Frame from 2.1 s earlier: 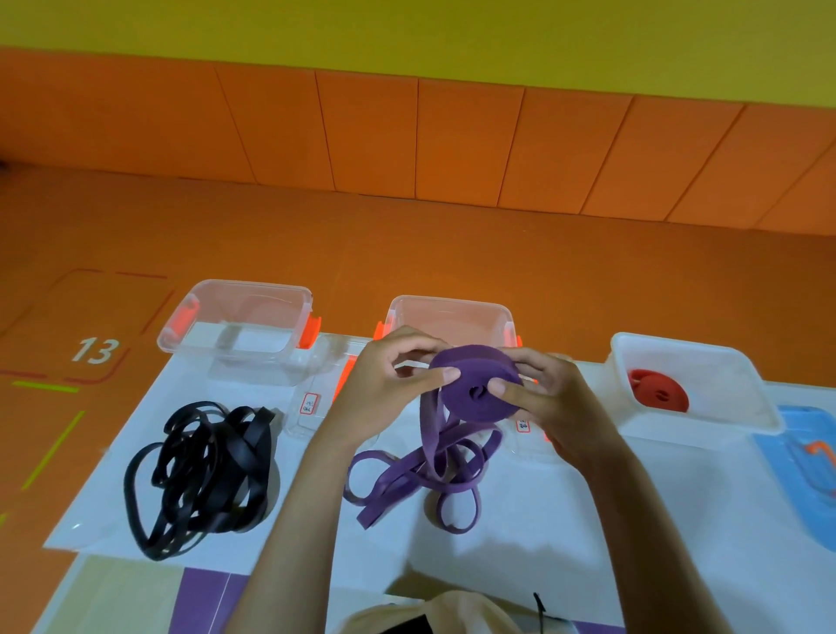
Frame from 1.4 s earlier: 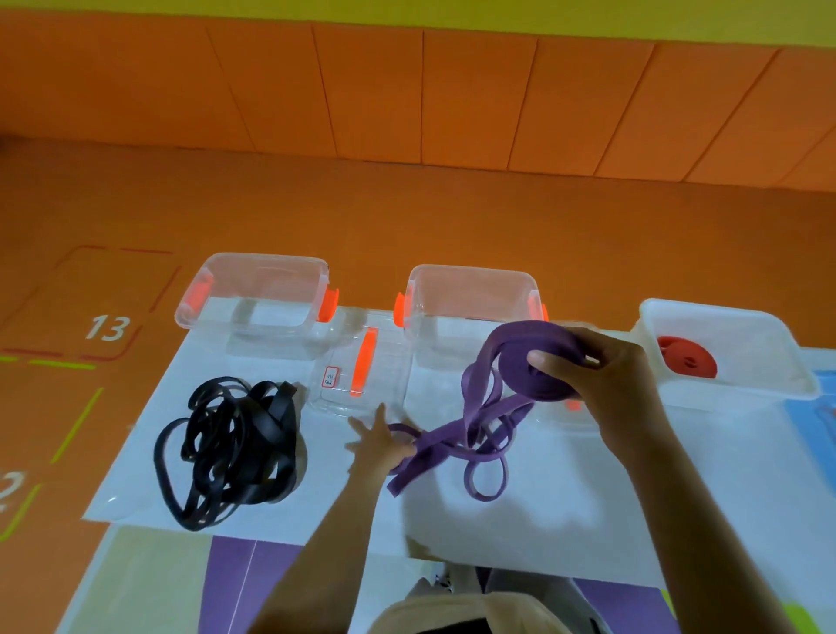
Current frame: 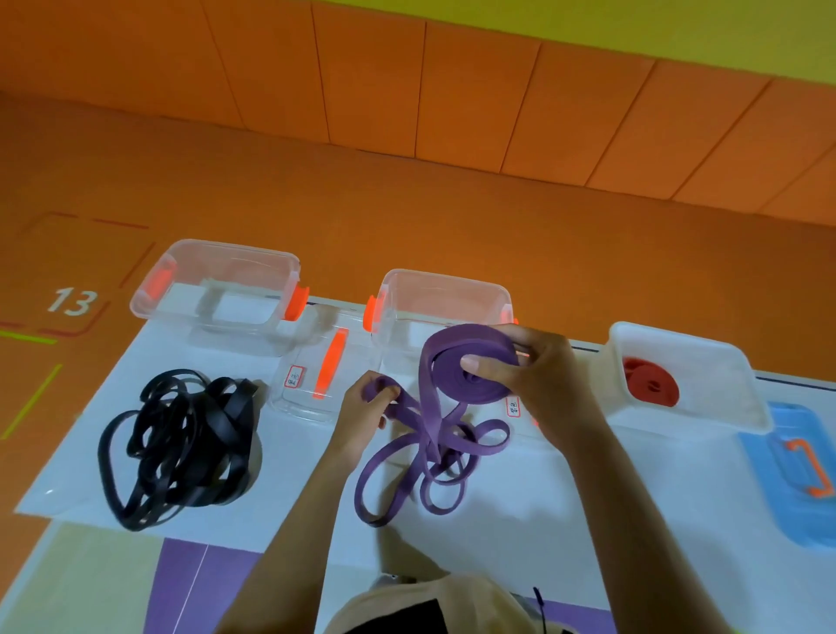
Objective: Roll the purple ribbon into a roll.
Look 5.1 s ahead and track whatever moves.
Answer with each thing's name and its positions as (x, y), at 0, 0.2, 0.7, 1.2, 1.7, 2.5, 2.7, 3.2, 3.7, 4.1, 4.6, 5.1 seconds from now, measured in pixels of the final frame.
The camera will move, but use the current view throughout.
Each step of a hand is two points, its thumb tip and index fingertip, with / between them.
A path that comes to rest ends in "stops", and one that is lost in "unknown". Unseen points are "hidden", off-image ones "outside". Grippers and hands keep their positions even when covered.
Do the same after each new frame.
purple ribbon: (470, 365) (468, 363) (467, 366) (494, 361) (498, 384) (537, 352) (548, 339) (524, 361) (521, 373) (510, 378) (507, 385) (514, 380)
purple ribbon: (431, 451) (435, 447) (451, 462) (447, 463) (434, 485) (435, 473) (429, 462) (435, 459) (433, 458) (431, 463) (419, 465) (430, 462)
left hand: (391, 390)/(393, 392) (394, 381)/(386, 407) (405, 435)/(403, 421) (370, 429)/(365, 440) (386, 499)/(351, 503) (364, 469)/(349, 466) (350, 474)/(324, 480) (385, 469)/(352, 433) (345, 443)/(348, 444) (365, 444)/(355, 443) (353, 479)/(324, 466) (339, 457)/(342, 446)
right hand: (466, 363)/(473, 336) (462, 368)/(472, 339) (456, 365)/(460, 337) (486, 360)/(488, 336) (488, 383)/(490, 359) (522, 347)/(541, 321) (541, 335)/(548, 307) (515, 364)/(519, 333) (511, 375)/(518, 347) (502, 383)/(507, 351) (504, 386)/(505, 352) (510, 381)/(511, 348)

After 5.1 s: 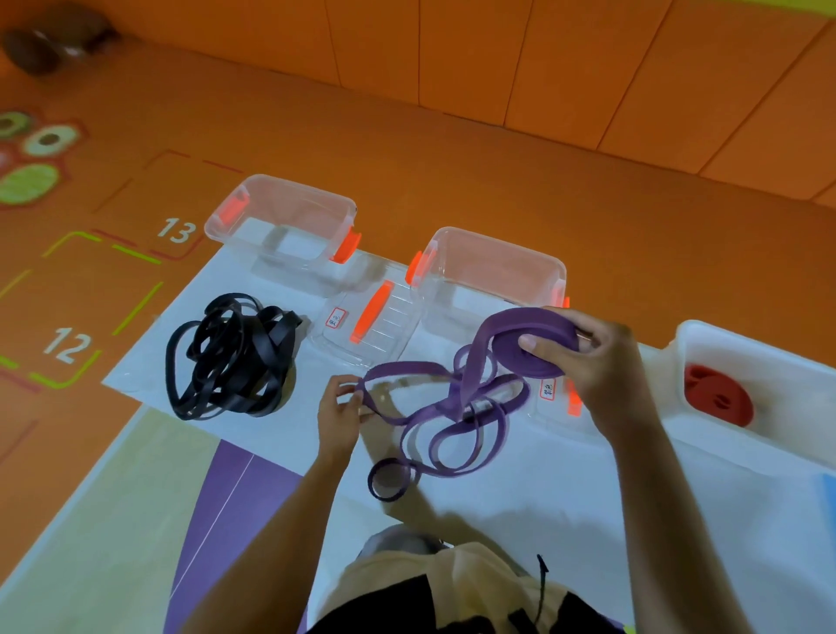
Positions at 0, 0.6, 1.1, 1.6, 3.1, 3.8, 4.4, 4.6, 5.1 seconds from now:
purple ribbon: (530, 344) (538, 336) (559, 343) (575, 351) (539, 371) (529, 420) (503, 426) (524, 410) (543, 397)
purple ribbon: (438, 418) (438, 418) (458, 422) (458, 426) (445, 426) (427, 428) (404, 411) (397, 401) (423, 346)
left hand: (356, 397)/(361, 388) (377, 395)/(365, 391) (450, 381)/(449, 381) (457, 407)/(450, 384) (427, 404)/(425, 377) (424, 385)/(430, 362) (379, 362)/(396, 369) (359, 344)/(374, 350) (393, 246)/(408, 251)
right hand: (525, 343)/(534, 309) (533, 336)/(542, 300) (547, 344)/(568, 312) (563, 352)/(579, 321) (531, 356)/(542, 343) (532, 403)/(540, 405) (505, 409)/(518, 411) (522, 391)/(539, 395) (534, 379)/(551, 369)

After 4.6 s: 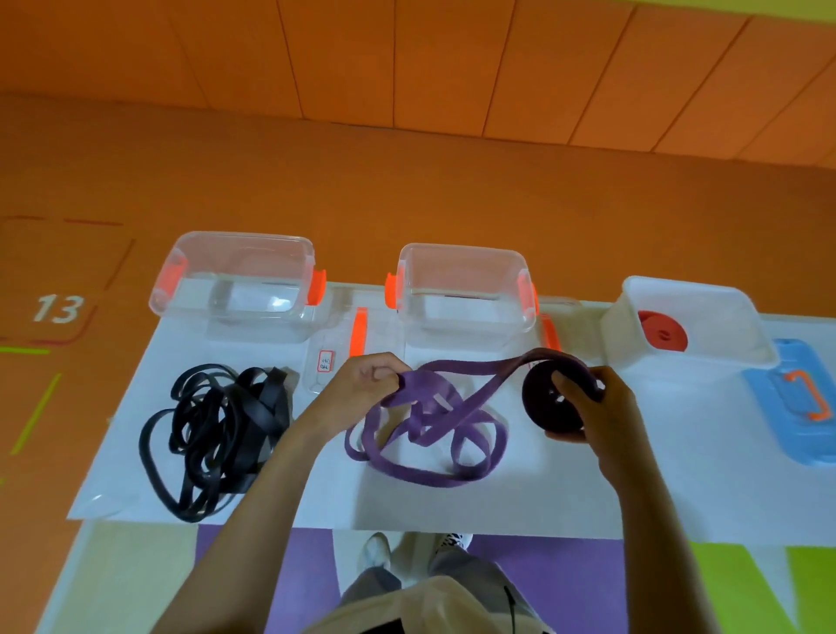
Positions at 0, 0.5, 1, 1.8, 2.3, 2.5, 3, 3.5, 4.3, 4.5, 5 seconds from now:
purple ribbon: (558, 393) (568, 377) (592, 396) (599, 364) (566, 318) (533, 305) (501, 300) (533, 292) (497, 293) (485, 312) (473, 323)
purple ribbon: (426, 421) (451, 364) (435, 408) (452, 436) stops
left hand: (390, 381)/(415, 383) (429, 285)/(446, 286) (404, 371)/(424, 378) (592, 379)/(598, 334) (548, 315)/(547, 299) (518, 297)/(516, 282) (481, 296)/(474, 277) (509, 290)/(499, 272) (487, 289)/(485, 253) (481, 305)/(487, 264) (475, 318)/(473, 277)
right hand: (553, 378)/(565, 377) (557, 364)/(565, 351) (582, 379)/(597, 378) (599, 376)/(589, 345) (591, 321)/(577, 292) (559, 296)/(555, 268) (523, 283)/(528, 270) (541, 281)/(557, 258) (510, 288)/(538, 262) (499, 318)/(498, 289) (484, 327)/(490, 304)

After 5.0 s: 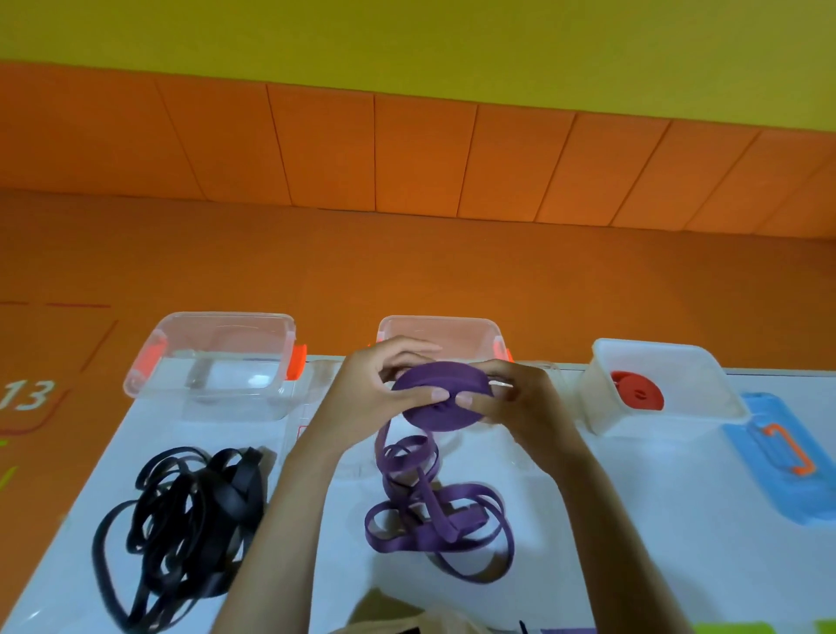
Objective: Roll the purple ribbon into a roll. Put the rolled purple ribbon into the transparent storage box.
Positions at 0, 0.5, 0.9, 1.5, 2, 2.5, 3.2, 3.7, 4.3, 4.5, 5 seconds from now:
purple ribbon: (444, 395) (442, 396) (454, 385) (455, 394) (462, 388) (456, 377) (459, 364) (448, 357) (441, 379) (439, 381) (443, 367)
left hand: (446, 390)/(442, 350) (434, 396)/(427, 370) (437, 391)/(436, 361) (439, 389)/(428, 354) (442, 379)/(433, 349) (426, 362)/(416, 348) (425, 364)/(412, 348) (426, 338)/(413, 337) (427, 357)/(414, 364) (425, 362)/(416, 366) (425, 362)/(421, 360)
right hand: (455, 397)/(460, 375) (469, 398)/(466, 381) (474, 389)/(477, 376) (459, 406)/(460, 375) (479, 362)/(470, 353) (473, 367)/(474, 351) (472, 369)/(488, 341) (466, 362)/(473, 358) (451, 380)/(458, 377) (451, 379)/(456, 378) (458, 362)/(455, 350)

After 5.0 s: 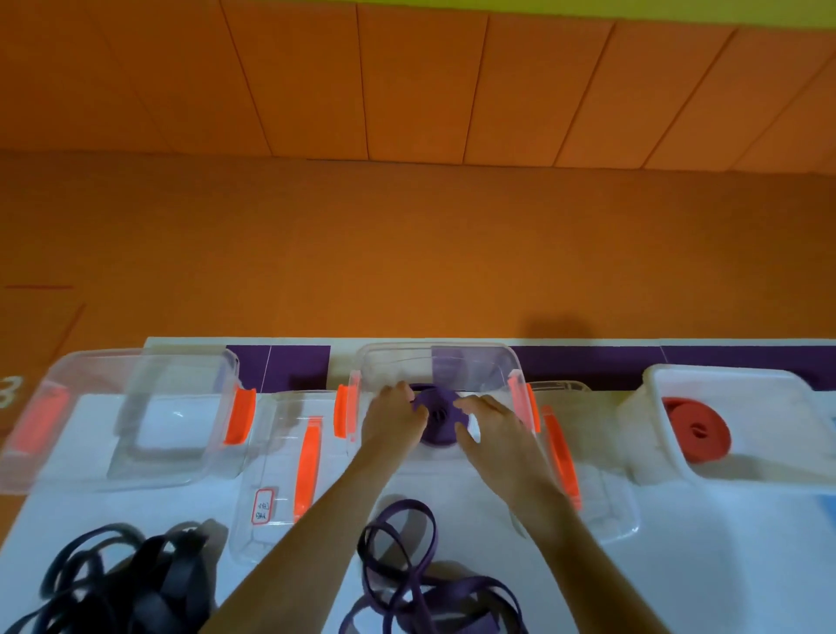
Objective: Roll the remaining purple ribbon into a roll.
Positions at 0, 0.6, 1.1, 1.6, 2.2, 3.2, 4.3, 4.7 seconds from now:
purple ribbon: (439, 414) (418, 531) stops
purple ribbon: (421, 586) (408, 591) (425, 589) (426, 595) (429, 604) (445, 610) (442, 604) (435, 609)
left hand: (414, 406)/(409, 400) (354, 599)/(359, 596) (384, 556)/(411, 598) outside/(410, 614) (371, 583)/(366, 560) (462, 595)/(442, 541) (439, 591)/(436, 574) (437, 577)/(436, 548)
right hand: (459, 421)/(455, 399) outside/(424, 607) outside/(431, 627) (444, 595)/(443, 595) (464, 591)/(459, 544) (479, 578)/(504, 565) (461, 557)/(455, 526) (445, 544)/(420, 541)

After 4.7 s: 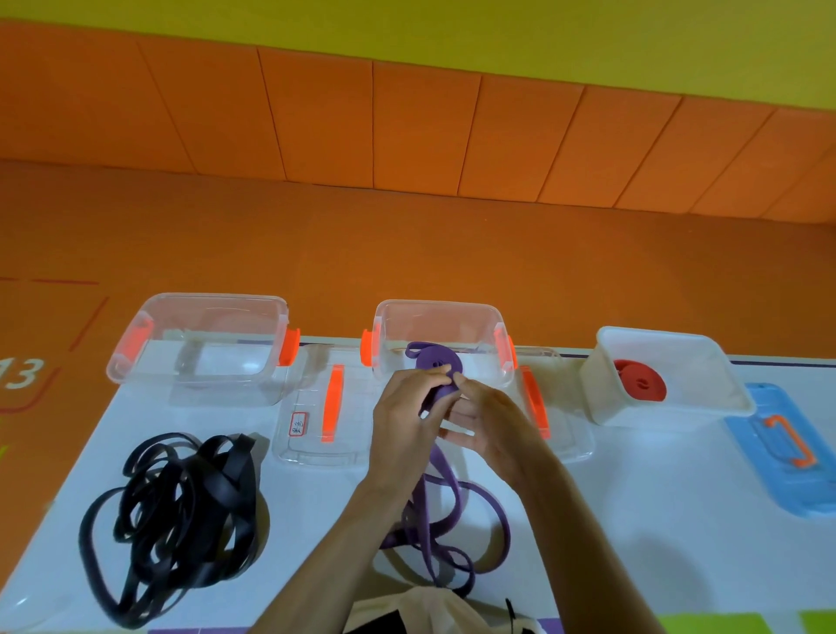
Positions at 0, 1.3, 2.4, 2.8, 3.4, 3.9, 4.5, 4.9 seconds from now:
purple ribbon: (439, 477) (446, 467) (438, 464) (436, 463) (413, 453) (415, 454) (412, 455) (414, 444)
left hand: (448, 394)/(448, 375) (456, 384)/(452, 362) (459, 387)/(456, 353) (465, 392)/(453, 361) (461, 395)/(455, 358) (464, 399)/(456, 362) (461, 387)/(453, 355) (460, 391)/(459, 356)
right hand: (453, 378)/(436, 386) (462, 395)/(470, 386) (462, 392)/(471, 371) (460, 395)/(470, 375) (467, 395)/(476, 377) (467, 400)/(474, 383) (471, 391)/(474, 370) (474, 390)/(473, 358)

